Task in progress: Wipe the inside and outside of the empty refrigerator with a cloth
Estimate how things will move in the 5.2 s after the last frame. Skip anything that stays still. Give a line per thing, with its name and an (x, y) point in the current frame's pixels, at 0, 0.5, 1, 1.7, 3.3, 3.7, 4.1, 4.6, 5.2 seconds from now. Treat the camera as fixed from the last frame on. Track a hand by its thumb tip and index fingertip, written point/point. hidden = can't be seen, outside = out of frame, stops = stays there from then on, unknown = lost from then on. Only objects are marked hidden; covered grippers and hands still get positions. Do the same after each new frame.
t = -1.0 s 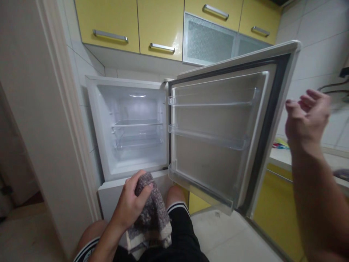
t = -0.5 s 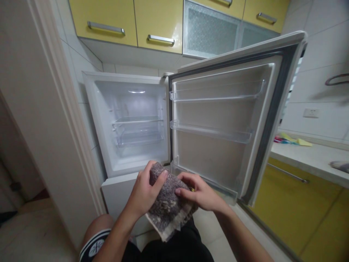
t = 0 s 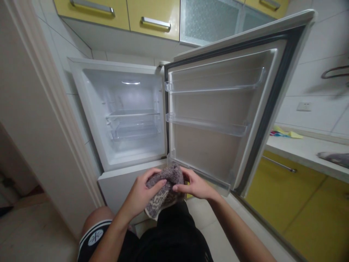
gray-brown patterned cloth: (166, 189) (159, 189) (154, 177) (174, 155) (197, 173) (183, 167) (182, 159) (181, 150) (179, 163)
white refrigerator door with clear shelves: (215, 122) (215, 122) (215, 122) (219, 114) (232, 114) (230, 113) (227, 112) (226, 111) (227, 108)
left hand: (165, 179)/(164, 175) (147, 168)/(144, 165) (137, 166)/(137, 168) (163, 152)/(166, 148) (174, 164)/(172, 162) (175, 165)/(173, 162) (175, 166)/(173, 163) (175, 167)/(174, 163) (168, 165)/(174, 164)
right hand: (173, 188)/(171, 179) (162, 169)/(160, 171) (154, 164)/(154, 166) (171, 162)/(172, 155) (202, 176)/(198, 176) (180, 167)/(179, 167) unknown

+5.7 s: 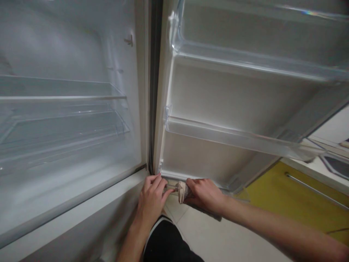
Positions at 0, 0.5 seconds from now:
gray-brown patterned cloth: (194, 198) (218, 200)
right hand: (185, 202)/(190, 189) (211, 203)/(218, 198)

